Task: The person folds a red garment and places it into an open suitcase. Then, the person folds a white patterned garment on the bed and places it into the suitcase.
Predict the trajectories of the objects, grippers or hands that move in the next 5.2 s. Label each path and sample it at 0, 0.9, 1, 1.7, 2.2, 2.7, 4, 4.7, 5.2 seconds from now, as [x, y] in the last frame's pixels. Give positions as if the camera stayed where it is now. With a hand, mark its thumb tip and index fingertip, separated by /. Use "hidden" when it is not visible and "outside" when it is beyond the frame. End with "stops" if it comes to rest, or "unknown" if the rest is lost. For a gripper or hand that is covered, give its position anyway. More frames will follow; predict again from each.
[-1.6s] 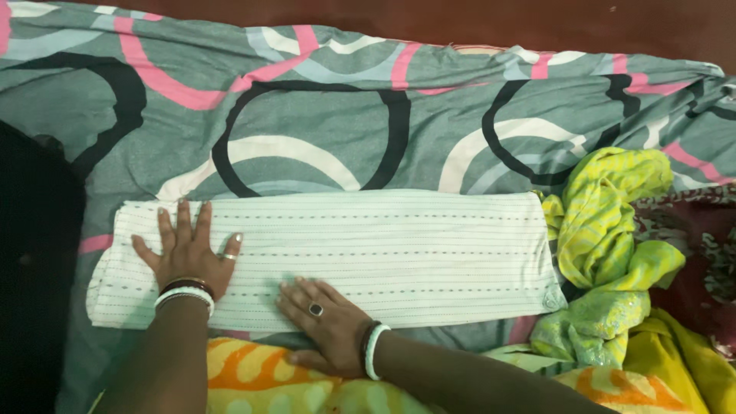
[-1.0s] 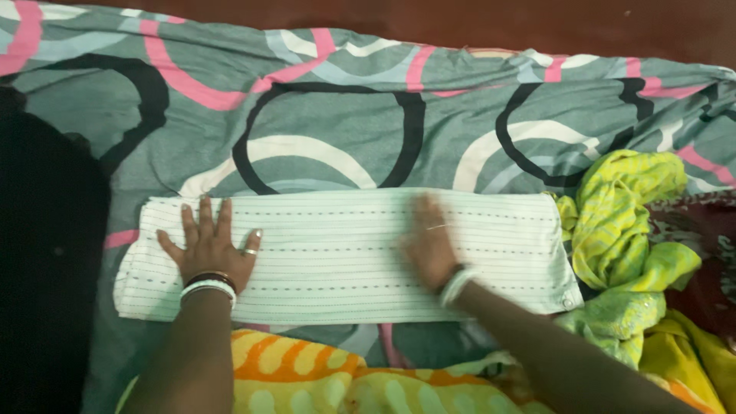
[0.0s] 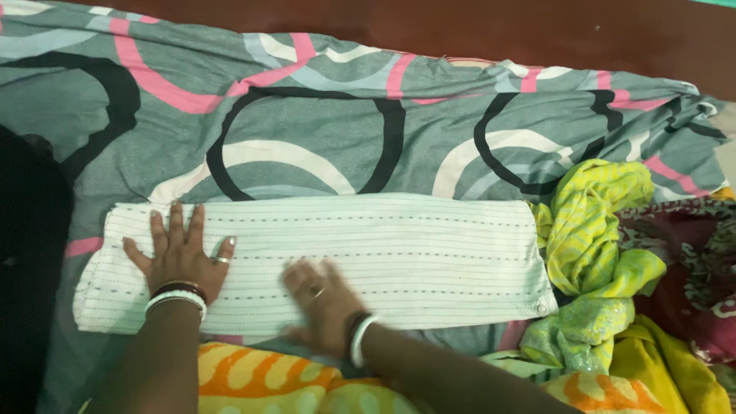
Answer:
left hand: [230, 241]/[198, 205] [414, 286]/[414, 240] [334, 264]/[330, 222] [424, 271]/[425, 227] [212, 210]/[193, 206] [284, 224]/[258, 192] [402, 260]/[404, 218] [323, 207]/[315, 171] [244, 215]/[226, 173]
right hand: [291, 335]/[291, 277] [449, 225]/[467, 197] stops

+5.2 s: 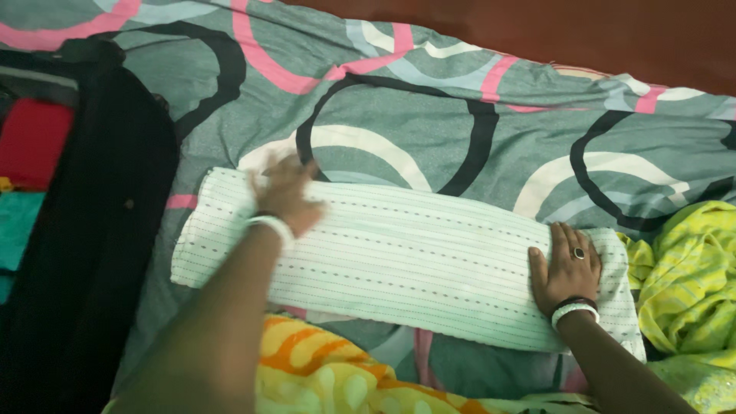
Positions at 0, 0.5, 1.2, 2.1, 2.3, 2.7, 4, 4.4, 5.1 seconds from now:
left hand: [323, 206]/[313, 163] [483, 293]/[494, 245] [344, 201]/[306, 155] [381, 216]/[373, 178] [476, 303]/[488, 251] [260, 199]/[236, 168] [317, 227]/[310, 181] [327, 221]/[314, 182] [325, 222]/[312, 184]
right hand: [533, 250]/[555, 223] [538, 252]/[560, 225] [540, 255]/[563, 227] [542, 257]/[565, 230] [547, 256]/[569, 229] [538, 252]/[561, 224] [325, 276]/[326, 226] [567, 261]/[587, 228] [505, 254]/[529, 218]

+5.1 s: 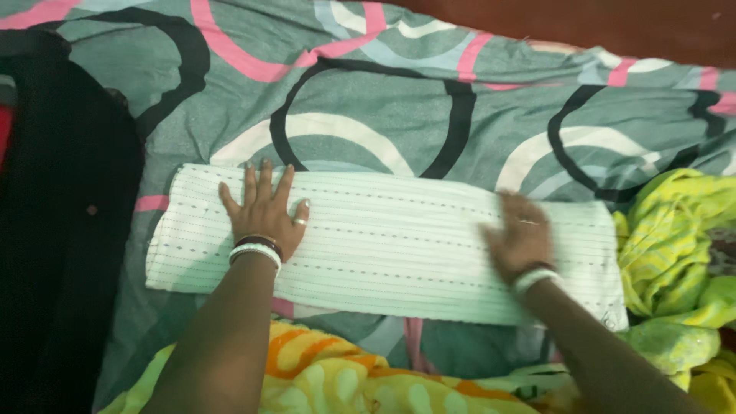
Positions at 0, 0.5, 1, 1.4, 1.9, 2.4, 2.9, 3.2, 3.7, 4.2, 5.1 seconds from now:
right hand: [482, 227]/[503, 191] [339, 293]/[332, 254] [549, 231]/[563, 207] [311, 320]/[302, 273] [564, 228]/[579, 211] [370, 285]/[360, 246] [473, 216]/[479, 189] [351, 305]/[339, 256] [509, 206]/[533, 182] [454, 229]/[460, 199] [481, 220]/[493, 196]

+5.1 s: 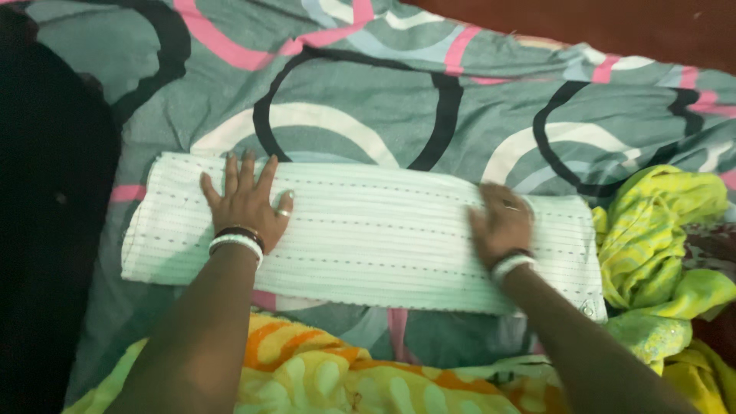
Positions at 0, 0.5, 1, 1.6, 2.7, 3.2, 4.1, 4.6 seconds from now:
white striped garment: [365, 236] [365, 236] [365, 236] [365, 236] [383, 227] [366, 223] [370, 221] [428, 214]
left hand: [287, 197]/[271, 157] [317, 185]/[313, 154] [341, 224]/[338, 179] [205, 209]/[204, 179] [285, 231]/[290, 190] [217, 239]/[210, 192] [186, 186]/[198, 179] [370, 204]/[371, 176]
right hand: [471, 212]/[484, 188] [519, 220]/[529, 199] [515, 215]/[523, 194] [522, 235]/[518, 200] [481, 214]/[481, 198] [515, 226]/[534, 197] [286, 281]/[294, 223] [374, 197]/[361, 194]

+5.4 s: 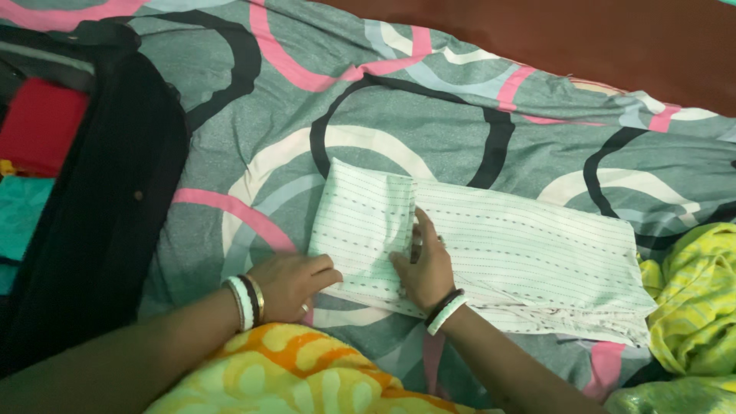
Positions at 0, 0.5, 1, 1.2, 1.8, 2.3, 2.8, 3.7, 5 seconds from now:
white striped garment: [477, 255] [488, 268] stops
left hand: [311, 299]/[339, 282] [376, 234]/[385, 197] [412, 258]/[414, 219] [410, 266]/[417, 222] [414, 257]/[418, 215] [412, 260]/[418, 217] [414, 259]/[421, 218] [414, 264]/[421, 216] [416, 258]/[423, 216]
right hand: [393, 256]/[416, 207] [366, 257]/[384, 209] [467, 254]/[496, 223] [420, 259]/[437, 219] [598, 262]/[632, 248] [531, 247]/[558, 223] [451, 258]/[476, 214] [406, 279]/[421, 225] [588, 264]/[610, 247]

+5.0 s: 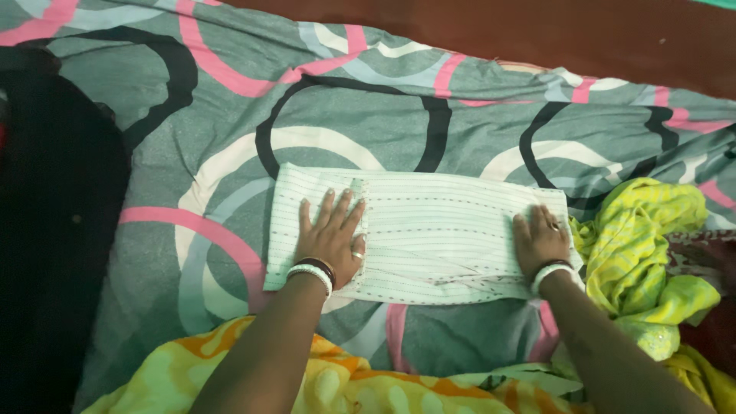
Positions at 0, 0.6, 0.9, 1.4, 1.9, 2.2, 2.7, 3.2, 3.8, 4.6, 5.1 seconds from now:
white striped garment: [425, 237] [425, 237] [427, 241] [473, 232] [471, 230] [477, 232] [433, 242] [425, 249] stops
left hand: [361, 241]/[362, 201] [351, 231]/[351, 195] [302, 233]/[272, 212] [417, 233]/[398, 195] [391, 251]/[366, 204] [399, 261]/[366, 197] [342, 258]/[336, 203] [385, 274]/[366, 222] [399, 261]/[393, 215] stops
right hand: [515, 222]/[531, 205] [367, 259]/[364, 219] [365, 257]/[357, 221] [416, 180]/[399, 181] [440, 213]/[455, 179] [443, 218]/[447, 180] [392, 231]/[391, 201] [339, 257]/[336, 214] [453, 224]/[463, 200] [499, 213]/[530, 192] [492, 233]/[513, 207]

